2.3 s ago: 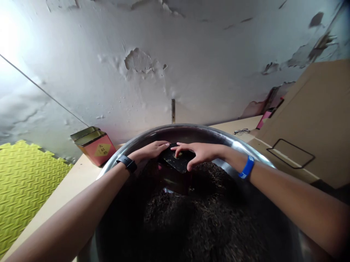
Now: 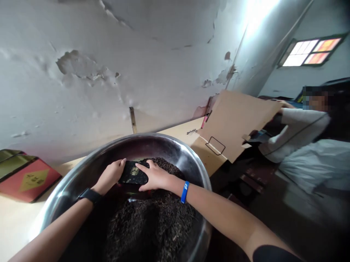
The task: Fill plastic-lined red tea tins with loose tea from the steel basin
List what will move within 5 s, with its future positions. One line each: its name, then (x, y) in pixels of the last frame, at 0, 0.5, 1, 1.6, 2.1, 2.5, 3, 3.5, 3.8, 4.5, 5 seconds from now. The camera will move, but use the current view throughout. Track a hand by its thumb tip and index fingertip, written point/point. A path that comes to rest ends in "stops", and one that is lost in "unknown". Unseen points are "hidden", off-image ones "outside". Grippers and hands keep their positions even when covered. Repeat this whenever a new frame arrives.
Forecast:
red tea tin: (133, 188) (133, 187) (176, 119) (203, 143) (203, 142) (201, 141) stops
black and gold tin lid: (134, 172) (130, 174) (187, 104) (206, 135) (207, 134) (204, 131) stops
red tea tin: (30, 181) (30, 181) (30, 181) (30, 181) (30, 181) (30, 181) (30, 181) (33, 178) (36, 175) (17, 152) (139, 146)
right hand: (140, 193)/(137, 164) (140, 190)/(136, 166) (201, 123)/(209, 107) (208, 138)/(213, 135) (206, 137)/(210, 132) (205, 133)/(206, 128) (151, 140)/(143, 131) (114, 157)/(97, 152) (112, 164)/(95, 160) (121, 147)/(109, 138) (140, 162)/(130, 157)

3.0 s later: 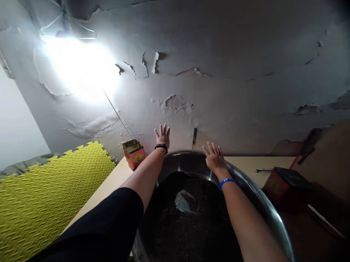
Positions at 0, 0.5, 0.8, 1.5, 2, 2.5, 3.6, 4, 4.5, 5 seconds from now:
red tea tin: (136, 156) (137, 157) (138, 156) (142, 141) (196, 160) (200, 175) (195, 183) (195, 186) (198, 186) (194, 185)
black and gold tin lid: hidden hidden hidden hidden hidden hidden (196, 172) (199, 167) (215, 174) (209, 191)
left hand: (166, 137)/(170, 128) (133, 156)/(133, 152) (136, 156)/(135, 157) (141, 153)/(144, 146) (187, 168)/(188, 169) (192, 180)/(194, 180) (195, 179)/(193, 181) (191, 173)/(194, 168) (188, 179)/(193, 169) (195, 168)/(192, 171)
right hand: (208, 157)/(203, 147) (177, 160)/(170, 153) (174, 166)/(166, 158) (185, 154)/(181, 144) (196, 170)/(190, 164) (202, 180)/(199, 182) (199, 173)/(195, 176) (208, 163)/(206, 163) (213, 173)/(214, 175) (198, 168)/(196, 165)

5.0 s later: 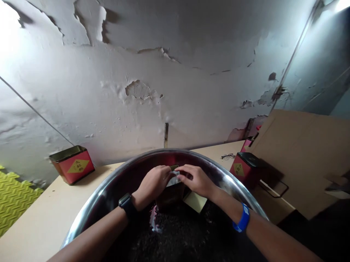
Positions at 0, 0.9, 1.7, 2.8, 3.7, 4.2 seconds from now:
left hand: (174, 175)/(171, 178) (157, 165)/(161, 163) (160, 179)/(161, 177) (165, 182)/(164, 179) (161, 168)/(162, 170) (159, 173)/(160, 172)
right hand: (179, 175)/(175, 170) (184, 174)/(182, 175) (184, 182)/(180, 180) (185, 183)/(187, 183) (186, 191)/(186, 194) (183, 194)/(184, 196)

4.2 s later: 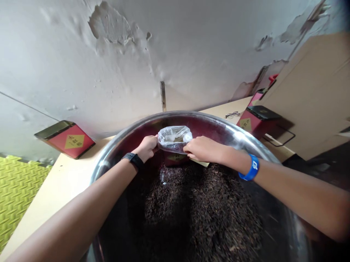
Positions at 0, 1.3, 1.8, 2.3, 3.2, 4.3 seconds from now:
red tea tin: (175, 153) (179, 157) (178, 158) (173, 165) (160, 126) (158, 121)
clear plastic liner bag: (175, 138) (181, 149) (178, 148) (173, 138) (162, 120) (155, 115)
left hand: (160, 138)/(162, 136) (167, 138)/(173, 133) (164, 142)/(173, 137) (164, 147)/(166, 147) (139, 123)/(146, 117) (137, 124)/(142, 115)
right hand: (189, 153)/(191, 155) (173, 154)/(175, 151) unknown

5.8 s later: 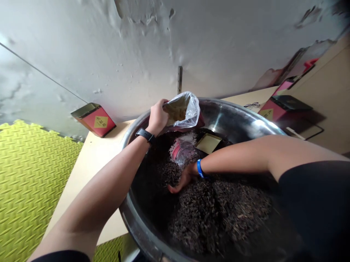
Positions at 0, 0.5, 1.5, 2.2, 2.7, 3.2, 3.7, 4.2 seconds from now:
red tea tin: (183, 115) (181, 120) (184, 130) (190, 146) (191, 142) (189, 141) (188, 136) (188, 133)
clear plastic liner bag: (182, 111) (182, 116) (185, 127) (195, 143) (193, 134) (190, 133) (189, 131) (188, 129)
left hand: (164, 112)/(171, 104) (165, 112)/(171, 105) (171, 115)/(178, 112) (186, 121)/(190, 121) (181, 121)/(185, 121) (178, 121)/(184, 121) (176, 120)/(182, 118) (174, 119)/(180, 117)

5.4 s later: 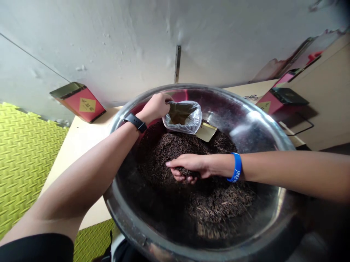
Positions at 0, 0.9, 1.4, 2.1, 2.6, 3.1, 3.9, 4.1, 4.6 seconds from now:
right hand: (167, 165)/(177, 176) (179, 179)/(178, 180) (179, 173)/(176, 162) (170, 196)/(173, 197) (163, 158)/(159, 167) (170, 173)/(173, 177) (162, 175)/(176, 186) (164, 142)/(178, 150) (183, 201)/(167, 191)

